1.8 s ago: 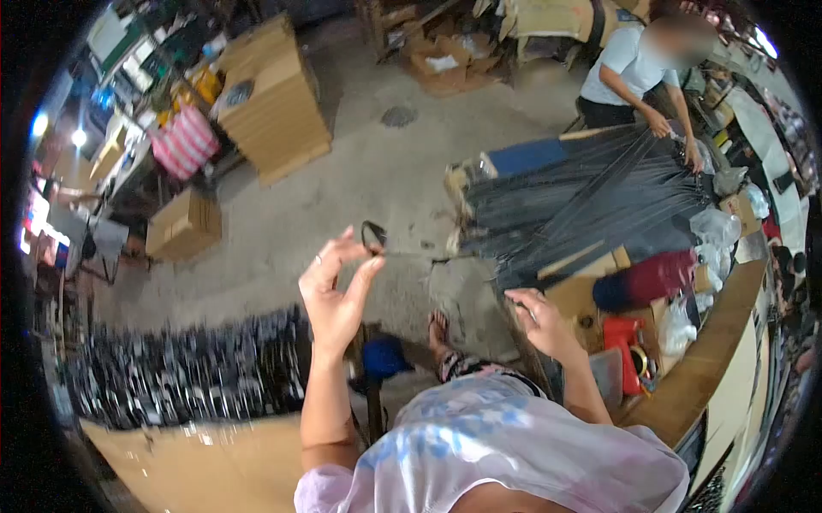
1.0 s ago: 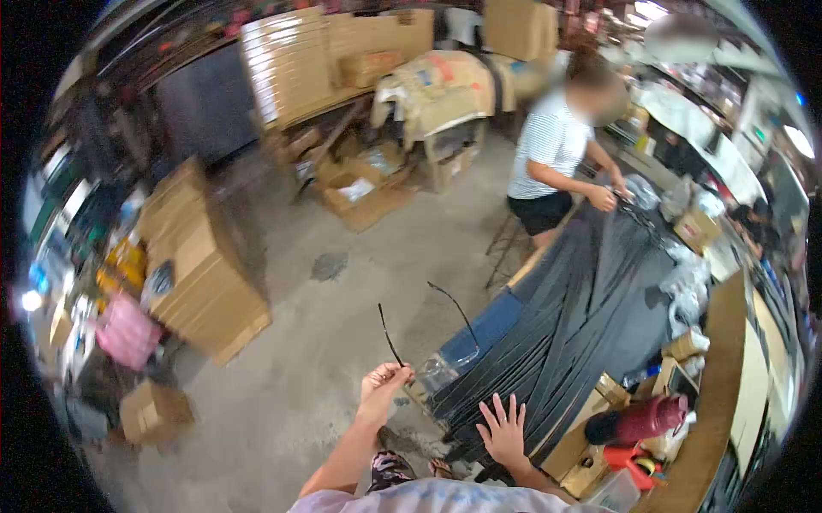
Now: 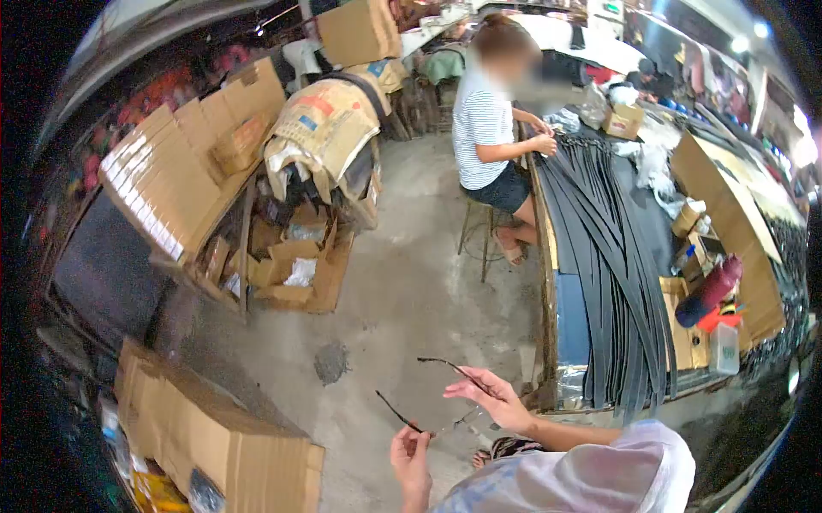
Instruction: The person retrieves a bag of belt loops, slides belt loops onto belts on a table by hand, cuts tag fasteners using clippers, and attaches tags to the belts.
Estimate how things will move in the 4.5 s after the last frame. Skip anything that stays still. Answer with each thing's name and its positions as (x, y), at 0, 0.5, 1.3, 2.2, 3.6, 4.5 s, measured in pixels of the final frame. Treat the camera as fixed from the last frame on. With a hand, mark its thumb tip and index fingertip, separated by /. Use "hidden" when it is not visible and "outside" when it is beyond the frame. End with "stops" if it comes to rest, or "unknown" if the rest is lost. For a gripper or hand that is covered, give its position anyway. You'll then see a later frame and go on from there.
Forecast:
black-framed eyeglasses: (452, 421) (375, 381) (288, 284) (236, 439) (225, 332) (343, 296)
left hand: (427, 434)/(418, 428) (381, 418)/(372, 407) (282, 367)/(282, 359) (244, 455)/(246, 454) (259, 361)/(263, 360) (286, 239)/(289, 238)
right hand: (470, 390)/(458, 370) (375, 346)/(362, 342) (277, 280)/(273, 282) (263, 447)/(248, 462) (230, 331)/(220, 340) (265, 190)/(249, 187)

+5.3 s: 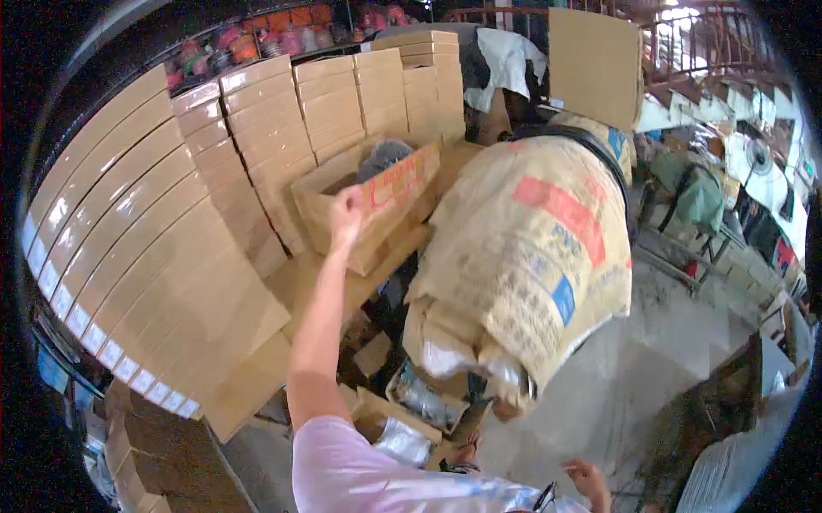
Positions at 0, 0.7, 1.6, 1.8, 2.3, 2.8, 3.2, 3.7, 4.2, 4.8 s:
clear plastic bag of black parts: (384, 159) (387, 162) (387, 137) (387, 91) (639, 78) hidden hidden hidden hidden hidden
left hand: (357, 202)/(361, 190) (395, 160)/(389, 166) (381, 128)/(376, 117) (367, 72)/(368, 72) (578, 69)/(597, 60) unknown
right hand: (566, 477)/(564, 469) (581, 420)/(580, 422) (551, 500)/(549, 497) (543, 505)/(542, 501) outside outside unknown

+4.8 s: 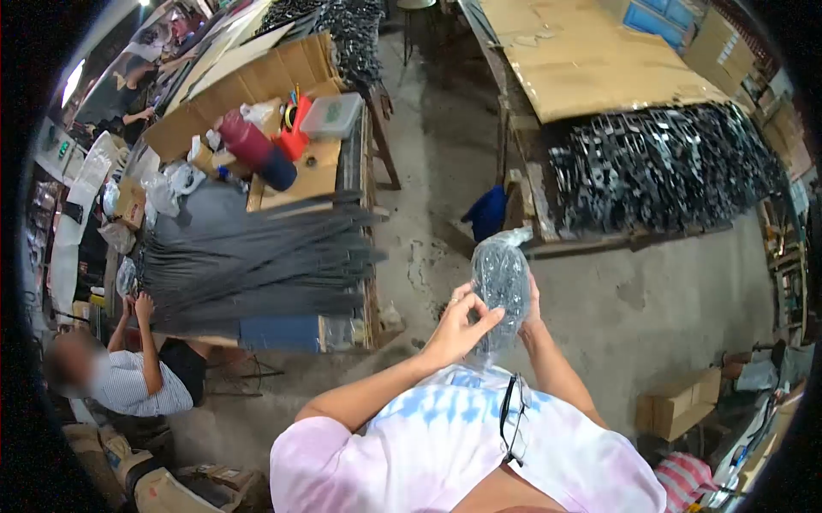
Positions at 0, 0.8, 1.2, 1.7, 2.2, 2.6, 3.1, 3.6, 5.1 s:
clear plastic bag of black parts: (500, 289) (472, 162) (467, 152) (436, 131) (413, 120) (409, 105) (422, 78) (434, 49) (429, 18)
left hand: (498, 314)/(484, 321) (455, 112)/(444, 116) (442, 109)/(438, 105) (401, 105)/(390, 106) (373, 109)/(363, 110) (381, 92)/(371, 94) (400, 63)/(395, 64) (409, 25)/(405, 29) outside/(402, 3)
right hand: (529, 266)/(494, 262) (491, 130)/(473, 134) (486, 122)/(470, 128) (437, 100)/(427, 109) (414, 98)/(410, 118) (407, 84)/(406, 104) (422, 63)/(416, 78) (441, 33)/(434, 36) outside

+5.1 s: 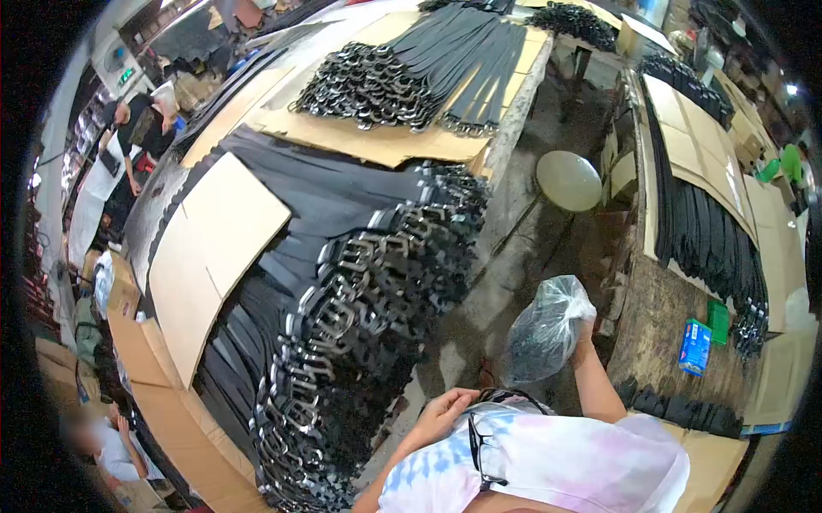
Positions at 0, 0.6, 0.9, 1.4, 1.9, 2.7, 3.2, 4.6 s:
clear plastic bag of black parts: (548, 328) (568, 236) (533, 155) (381, 120) (362, 127) (384, 142) stops
left hand: (469, 398)/(478, 395) (488, 321)/(507, 325) (503, 258)/(517, 261) (514, 184)/(518, 185) (511, 174)/(511, 171) (524, 170)/(522, 168) (533, 170)/(531, 169) (526, 201)/(526, 203)
right hand: (578, 302)/(565, 295) (594, 191)/(580, 188) (542, 109)/(532, 107) (370, 68)/(368, 76) (345, 99)/(341, 104) (501, 113)/(504, 113) (502, 131)/(502, 129) (575, 207)/(565, 214)

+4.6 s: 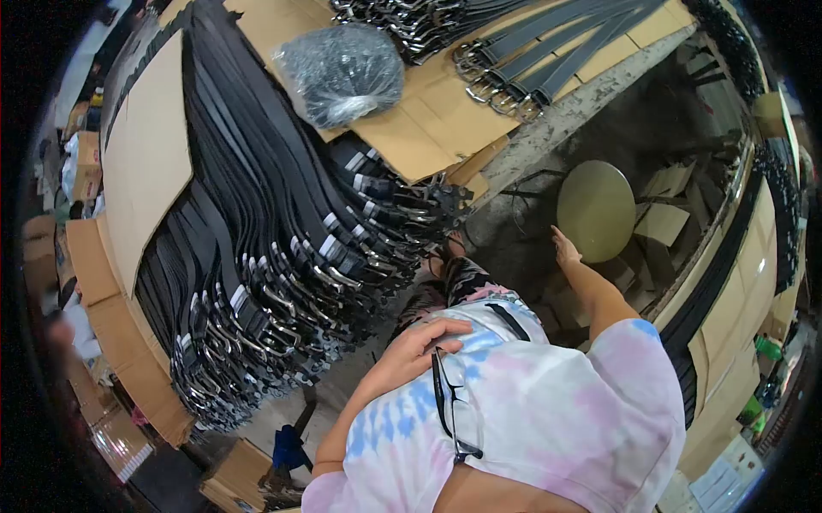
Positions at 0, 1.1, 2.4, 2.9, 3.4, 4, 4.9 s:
clear plastic bag of black parts: (340, 74) (340, 74) (323, 71) (319, 62) (337, 60) (345, 64) (348, 59)
left hand: (460, 347)/(468, 330) (389, 99)/(391, 96) (354, 73)/(349, 76) (349, 66)/(345, 73) (325, 78)/(317, 85) (358, 92)/(343, 93) (377, 74)/(368, 61)
right hand: (580, 252)/(564, 246) (408, 52)/(400, 48) (368, 64)/(354, 57) (362, 62)/(359, 49) (394, 33)/(382, 21) (508, 178)/(498, 185) (525, 172)/(519, 170)

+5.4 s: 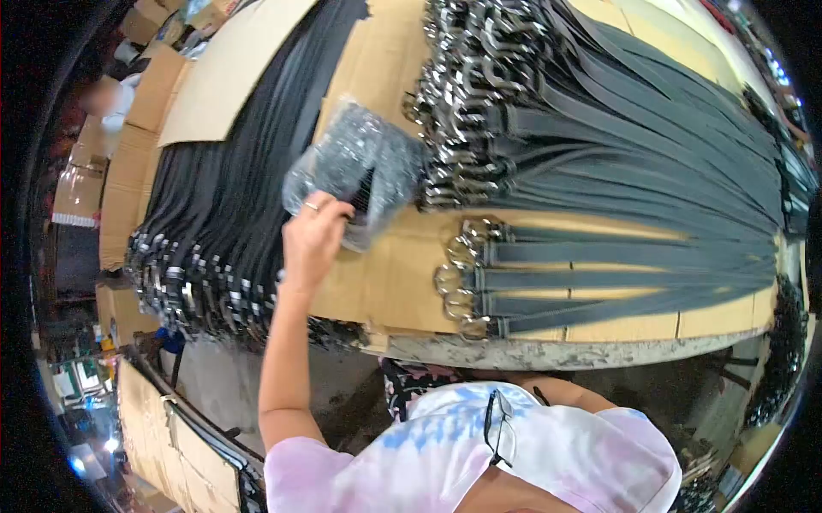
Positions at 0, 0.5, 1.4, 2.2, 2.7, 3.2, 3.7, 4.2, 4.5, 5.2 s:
black-framed eyeglasses: (500, 427) (500, 427) (493, 436) (522, 296) (546, 295) (513, 330) (496, 374) (482, 510) hidden hidden
black plastic hanger tag: hidden (289, 198) (419, 267) stops
left hand: (341, 216)/(344, 208) (294, 234)/(298, 212) (409, 294)/(405, 286) (534, 377)/(550, 373) (500, 406)/(511, 397) (492, 411)/(495, 402) outside outside outside (414, 272)/(402, 258)
right hand: (464, 360)/(464, 353) (506, 411)/(489, 400) (516, 510)/(490, 507) (599, 396)/(606, 351) (556, 386)/(551, 352) (530, 406)/(522, 402) (601, 505)/(616, 491) outside outside (515, 360)/(517, 343)

